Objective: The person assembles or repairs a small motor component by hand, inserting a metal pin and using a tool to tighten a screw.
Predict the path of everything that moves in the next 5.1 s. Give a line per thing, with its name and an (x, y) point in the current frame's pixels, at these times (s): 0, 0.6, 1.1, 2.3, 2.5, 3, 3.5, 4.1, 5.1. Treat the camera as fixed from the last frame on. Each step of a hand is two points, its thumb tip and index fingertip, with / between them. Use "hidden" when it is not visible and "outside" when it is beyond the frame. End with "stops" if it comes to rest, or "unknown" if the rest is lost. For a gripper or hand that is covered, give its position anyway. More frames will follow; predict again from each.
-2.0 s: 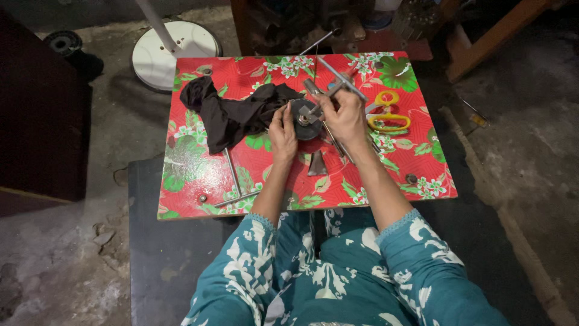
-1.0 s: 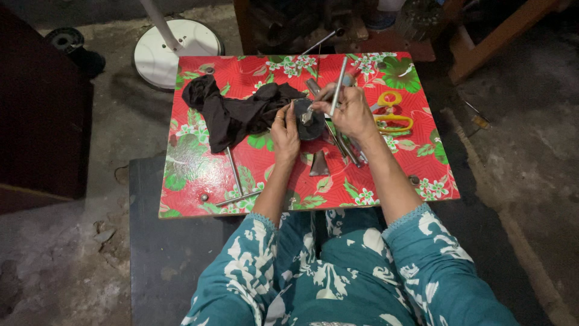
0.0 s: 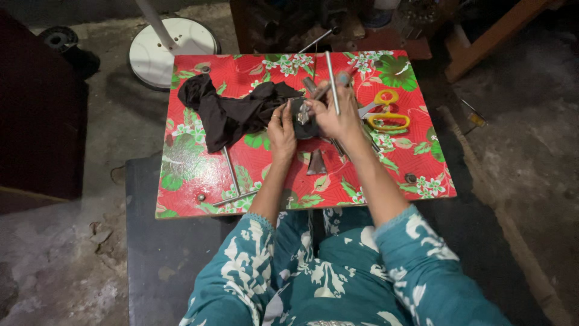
T-handle socket wrench: (327, 90) (352, 90) (339, 93) (327, 90) (332, 87) (341, 86) (322, 90) stops
metal pin with white block: (305, 111) (324, 107) (309, 111) (305, 113) hidden hidden hidden hidden hidden
right hand: (309, 101)/(316, 100) (330, 89)/(333, 99) (319, 107)/(321, 102) (310, 103)/(315, 100) (317, 97)/(323, 99) (326, 89)/(328, 92) (305, 101)/(315, 99) (303, 113)/(309, 105) (303, 115)/(310, 107)

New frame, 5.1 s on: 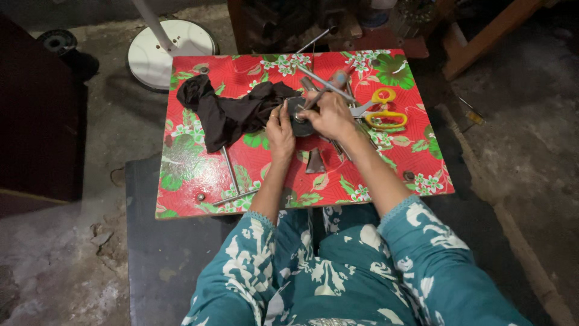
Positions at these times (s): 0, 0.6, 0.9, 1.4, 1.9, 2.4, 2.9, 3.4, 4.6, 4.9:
T-handle socket wrench: (321, 91) (349, 86) (325, 86) (329, 100) (333, 99) (328, 99) (308, 110) (344, 88) (323, 99) (321, 98)
right hand: (301, 115)/(307, 106) (315, 102)/(317, 101) (306, 114)/(307, 106) (305, 120)/(305, 109) (309, 120)/(303, 111) (304, 119)/(304, 111) (299, 118)/(302, 111) (313, 103)/(314, 105) (307, 117)/(307, 110) (304, 117)/(304, 110)

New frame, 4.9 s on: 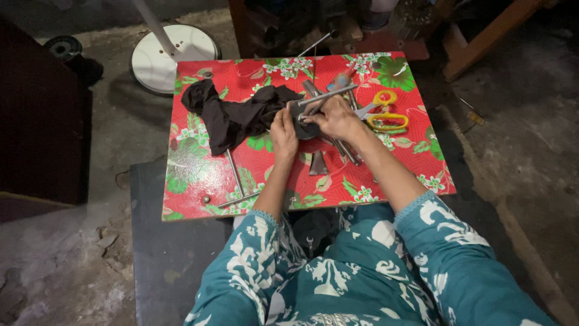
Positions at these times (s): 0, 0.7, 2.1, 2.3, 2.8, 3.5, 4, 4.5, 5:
T-handle socket wrench: (324, 101) (350, 100) (357, 114) (354, 111) (346, 86) (343, 86) (357, 117) (348, 97) (366, 103)
left hand: (286, 108)/(291, 110) (286, 108)/(291, 108) (286, 107)/(290, 103) (288, 107)/(293, 108) (296, 113)/(295, 107) (294, 111)/(294, 106) (292, 110)/(292, 106) (294, 109)/(296, 105) (304, 112)/(299, 109)
right hand: (308, 119)/(308, 112) (313, 109)/(313, 114) (315, 113)/(314, 117) (316, 114)/(317, 118) (314, 110)/(319, 107) (312, 111)/(316, 107) (317, 118)/(323, 120) (316, 113)/(318, 111) (324, 110)/(337, 104)

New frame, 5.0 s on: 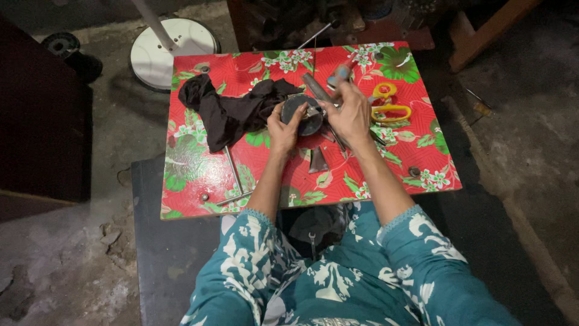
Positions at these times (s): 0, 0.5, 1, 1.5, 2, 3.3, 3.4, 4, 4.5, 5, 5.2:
left hand: (303, 108)/(297, 105) (290, 104)/(293, 99) (290, 105)/(293, 101) (287, 102)/(289, 100) (290, 104)/(293, 101) stops
right hand: (323, 106)/(337, 99) (333, 109)/(330, 102) (334, 110)/(333, 105) (322, 129)/(329, 125) (335, 113)/(339, 106) (332, 115)/(333, 107) (329, 127)/(332, 121) (332, 115)/(332, 105) (329, 122)/(333, 115) (339, 121)/(343, 113) (335, 116)/(335, 107)

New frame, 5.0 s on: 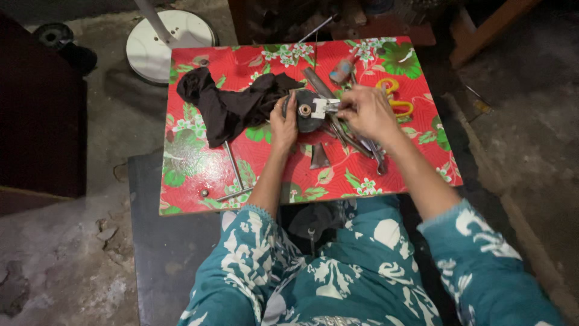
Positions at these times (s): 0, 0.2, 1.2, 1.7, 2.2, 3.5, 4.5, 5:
left hand: (292, 99)/(293, 95) (292, 97)/(296, 93) (288, 100)/(286, 88) (324, 126)/(288, 88) stops
right hand: (340, 116)/(344, 108) (335, 111)/(336, 102) (336, 113)/(339, 104) (329, 109)/(330, 99) (327, 105)/(328, 96) (333, 103)/(332, 92) stops

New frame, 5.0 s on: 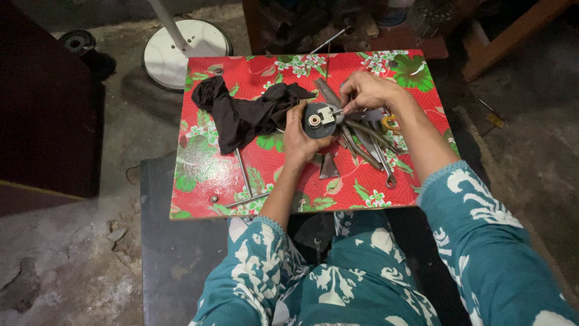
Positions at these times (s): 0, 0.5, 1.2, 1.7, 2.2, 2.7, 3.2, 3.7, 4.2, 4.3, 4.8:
metal pin with white block: (327, 115) (326, 120) (327, 116) (326, 119) (327, 119) (324, 129) (325, 117) (324, 119) (325, 121) (325, 125) (327, 115)
left hand: (332, 137)/(305, 100) (333, 139)/(305, 100) (332, 139)/(305, 102) (333, 140)/(305, 103) (333, 139)/(306, 102) (328, 136)/(303, 100) (333, 137)/(305, 101) (334, 138)/(306, 115) stops
right hand: (346, 114)/(344, 109) (344, 125)/(346, 117) (345, 121)/(346, 111) (342, 120)/(345, 107) (344, 120)/(344, 114) (342, 136)/(344, 129) (343, 121)/(344, 112) (342, 122)/(344, 115) (341, 127)/(344, 118) (340, 133)/(344, 123) (345, 119)/(345, 110)

